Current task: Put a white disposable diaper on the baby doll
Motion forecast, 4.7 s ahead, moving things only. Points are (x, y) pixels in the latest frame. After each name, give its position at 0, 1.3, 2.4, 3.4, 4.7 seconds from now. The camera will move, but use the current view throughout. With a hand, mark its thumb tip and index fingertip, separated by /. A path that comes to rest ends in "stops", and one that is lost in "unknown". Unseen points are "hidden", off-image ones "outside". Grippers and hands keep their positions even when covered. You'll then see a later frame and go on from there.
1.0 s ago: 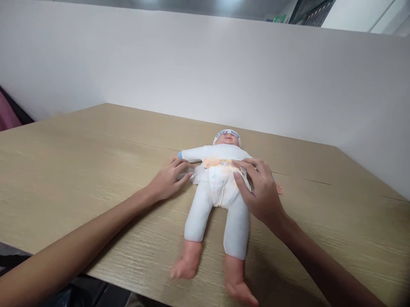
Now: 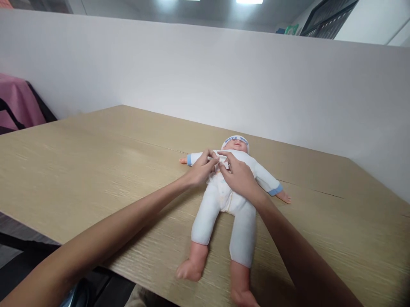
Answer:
white disposable diaper: (226, 188) (233, 190) (234, 193) (233, 191) hidden
left hand: (222, 157)/(217, 161) (228, 208)/(213, 208) (226, 204)/(217, 197) (207, 172)/(207, 160) outside
right hand: (222, 164)/(217, 154) (235, 214)/(236, 216) (242, 209)/(243, 211) (266, 185)/(271, 176) outside

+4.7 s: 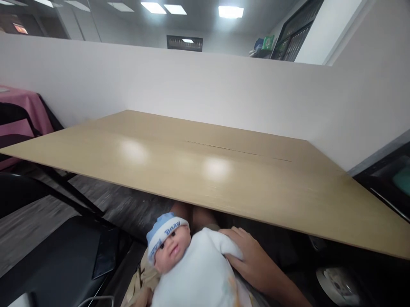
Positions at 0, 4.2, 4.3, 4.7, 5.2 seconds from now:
baby doll in white outfit: (202, 281) (188, 276) (199, 271) (226, 219) (222, 177)
white disposable diaper: (245, 296) (205, 216) stops
right hand: (227, 250)/(216, 235) (221, 251)/(211, 233) (237, 242)/(227, 226) (259, 198)/(258, 195) (246, 170)/(250, 172)

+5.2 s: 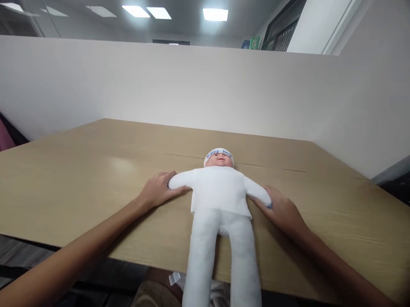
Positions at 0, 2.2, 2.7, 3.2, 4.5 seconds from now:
baby doll in white outfit: (221, 209) (215, 170) stops
white disposable diaper: (215, 293) (215, 293) outside outside (203, 282)
right hand: (253, 196)/(257, 195) outside/(243, 300) outside outside (201, 297)/(200, 255)

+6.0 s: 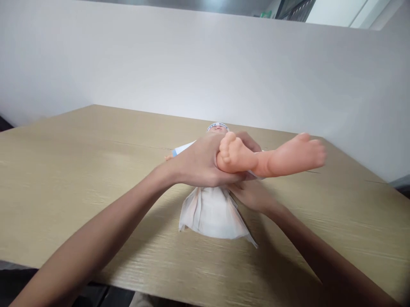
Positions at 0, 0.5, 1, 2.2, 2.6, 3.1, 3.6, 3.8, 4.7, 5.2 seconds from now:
baby doll in white outfit: (224, 153) (225, 171) (219, 170) (218, 163) stops
white disposable diaper: (215, 224) (219, 222) (219, 222) (220, 168) (220, 172) (217, 180) (218, 181) (219, 180) (222, 174) (209, 173)
left hand: (248, 177)/(261, 161) (216, 212)/(226, 194) (173, 212)/(204, 212) (212, 143)/(204, 150) (205, 144)/(204, 146) (246, 169)/(239, 161) (243, 176)/(239, 160) (243, 176)/(240, 159) (205, 158)/(207, 152) (184, 169)/(176, 170)

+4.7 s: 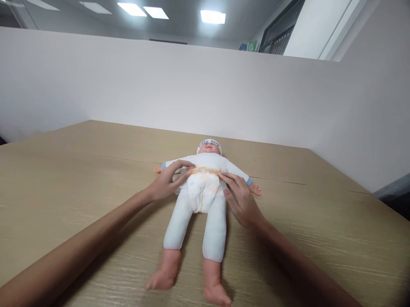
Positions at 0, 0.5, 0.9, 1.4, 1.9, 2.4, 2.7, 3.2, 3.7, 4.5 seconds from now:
left hand: (190, 173)/(194, 166) (173, 184)/(164, 184) (178, 163)/(168, 173) (194, 159)/(191, 163) (186, 161)/(185, 163) (197, 211)/(189, 210) (200, 207)/(189, 200) (197, 206)/(190, 209) (197, 205)/(187, 205) (199, 200)/(200, 196)
right hand: (224, 186)/(218, 173) (187, 173)/(188, 168) (186, 175)/(188, 163) (195, 164)/(192, 158) (208, 163)/(200, 155) (213, 217)/(212, 217) (207, 216)/(207, 216) (207, 219)/(204, 212) (212, 209)/(214, 206) (210, 208)/(211, 212)

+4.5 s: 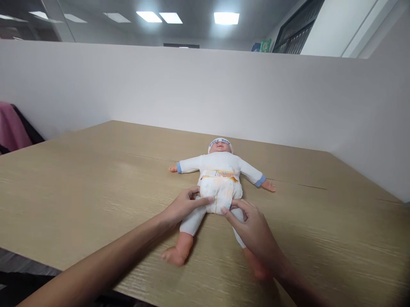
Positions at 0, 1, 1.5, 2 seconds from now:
left hand: (216, 197)/(215, 194) (211, 194)/(209, 193) (209, 205)/(207, 193) (193, 172)/(190, 161)
right hand: (225, 206)/(226, 210) (227, 201)/(229, 205) (224, 218)/(226, 205) (248, 182)/(252, 172)

